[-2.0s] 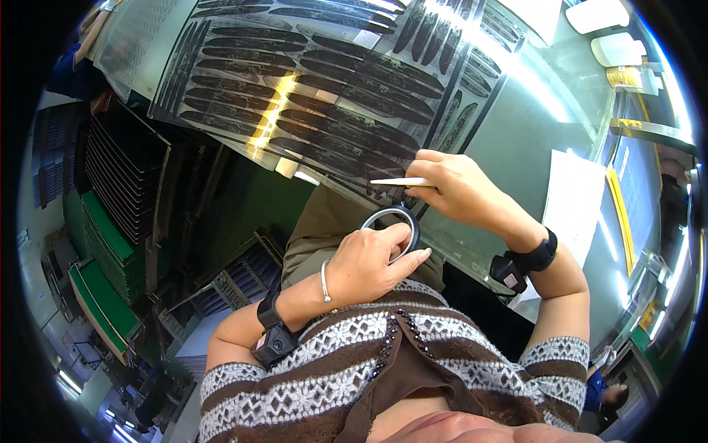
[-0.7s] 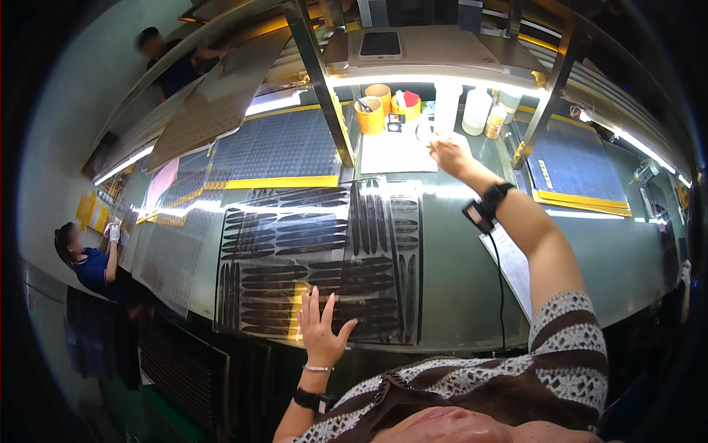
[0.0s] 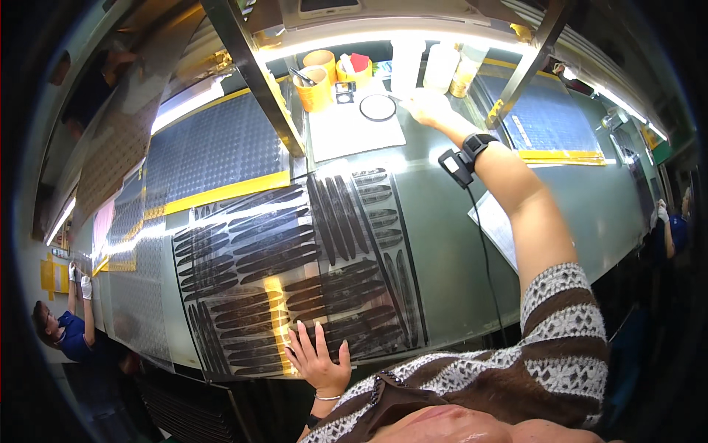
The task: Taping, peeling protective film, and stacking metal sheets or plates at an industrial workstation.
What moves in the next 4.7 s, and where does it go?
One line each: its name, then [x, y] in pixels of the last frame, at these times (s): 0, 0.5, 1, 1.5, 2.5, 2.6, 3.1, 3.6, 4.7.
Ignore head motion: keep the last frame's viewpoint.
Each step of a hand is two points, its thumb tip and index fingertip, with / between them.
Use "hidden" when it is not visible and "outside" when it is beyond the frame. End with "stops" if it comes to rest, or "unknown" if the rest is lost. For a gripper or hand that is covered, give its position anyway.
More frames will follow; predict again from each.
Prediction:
white pen-like tool: [403, 99] [341, 55] hidden hidden hidden hidden hidden hidden hidden
white paper form: [494, 227] [494, 227] [494, 227] [522, 218] [567, 161] [567, 160] [575, 158] [542, 177] [542, 177]
clear film with solid black ovals: [288, 277] [288, 277] [288, 277] [288, 277] [281, 257] [282, 258] [274, 243] [269, 241] [276, 175]
clear film with patterned ovals: [308, 275] [308, 275] [308, 275] [308, 275] [302, 250] [303, 250] [295, 242] [287, 238] [289, 183]
right hand: [401, 103]/[405, 104] [331, 58]/[328, 54] [386, 95]/[386, 87] [557, 249]/[574, 230] [596, 202]/[590, 196] [596, 202]/[590, 195] [588, 190]/[587, 188] [456, 293]/[448, 280] [359, 373]/[345, 359]

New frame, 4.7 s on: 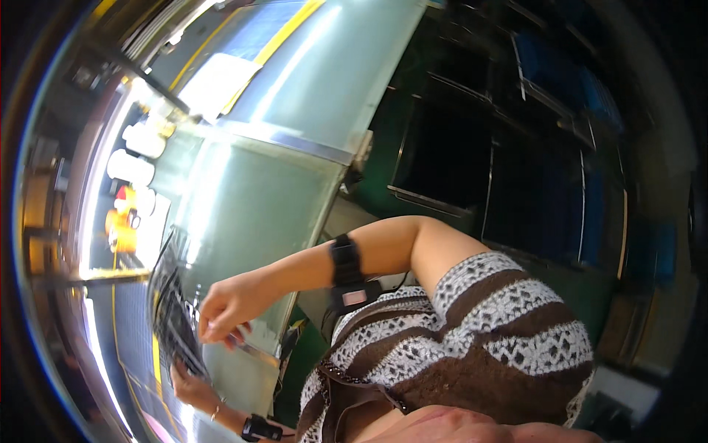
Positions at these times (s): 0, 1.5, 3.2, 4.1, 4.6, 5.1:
clear film with solid black ovals: [175, 310] hidden [164, 329] [167, 330] [182, 362] [167, 362]
right hand: [208, 338]/[211, 343] [418, 253]/[422, 245] [415, 267]/[416, 265] [406, 255]/[404, 254] [405, 226]/[403, 230] [412, 169]/[418, 173]

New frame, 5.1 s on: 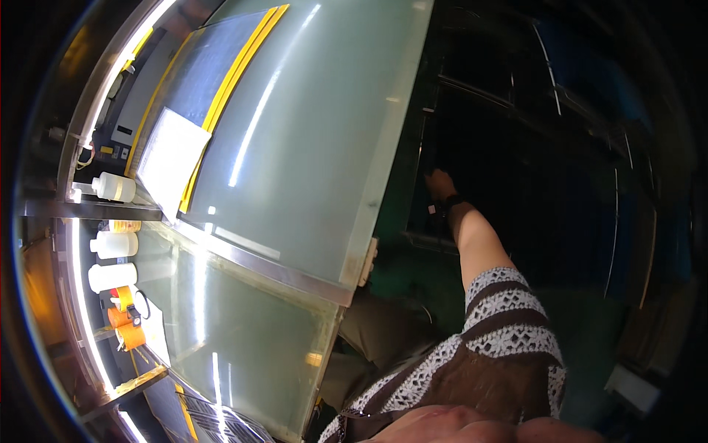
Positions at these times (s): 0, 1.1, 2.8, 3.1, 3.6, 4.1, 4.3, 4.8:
blue metal plate: hidden [600, 211] [269, 325] stops
clear film with solid black ovals: [221, 421] [235, 417] [258, 427] [258, 436] [252, 430] [250, 427] [242, 434] outside
clear film with patterned ovals: hidden [240, 416] [257, 418] [258, 432] [254, 429] [258, 422] [268, 422] [258, 420]
left hand: [276, 422]/[265, 420] [265, 415]/[255, 413] [298, 404]/[281, 403] [298, 419]/[281, 414] [293, 425]/[280, 422] [257, 442]/[253, 439] outside unknown
right hand: [426, 171]/[432, 173] [602, 255]/[602, 225] [278, 393]/[279, 390] [287, 412]/[284, 412] [293, 421]/[284, 422] [298, 417]/[290, 412] [307, 401]/[297, 399] [314, 386]/[304, 386]

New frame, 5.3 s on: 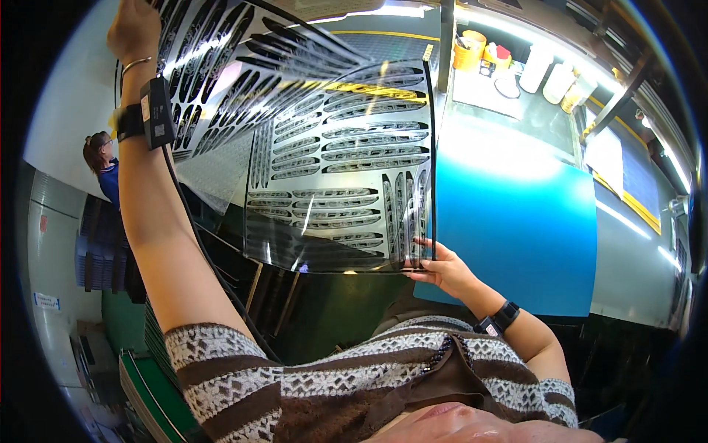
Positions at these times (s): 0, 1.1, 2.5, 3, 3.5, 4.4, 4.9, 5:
clear film with solid black ovals: [241, 69] [364, 186] [353, 160] [339, 137] stops
clear film with patterned ovals: [341, 175] [337, 185] [241, 201] [199, 212] [381, 153] [480, 221] [472, 219] [472, 218]
left hand: outside [422, 231]/[432, 223] [180, 214]/[188, 213] [96, 244]/[100, 229] outside [334, 280]/[347, 281] [343, 252]/[341, 252] [336, 255]/[331, 251]
right hand: [422, 261]/[414, 240] [437, 204]/[433, 211] [464, 204]/[459, 184] [388, 162]/[387, 164] [512, 234]/[512, 215] [548, 280]/[545, 277] [540, 290]/[539, 280] [540, 293]/[540, 282]

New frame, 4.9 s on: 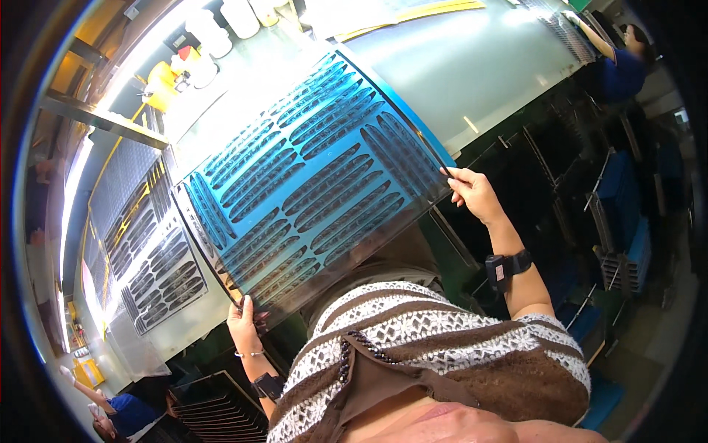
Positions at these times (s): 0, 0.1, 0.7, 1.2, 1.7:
left hand: [244, 297]/[247, 296] [243, 303]/[242, 300] [241, 322]/[247, 319] [249, 326]/[249, 325] [248, 323]/[249, 324]
right hand: [450, 181]/[442, 171] [450, 185]/[442, 174] [454, 178]/[459, 181] stops

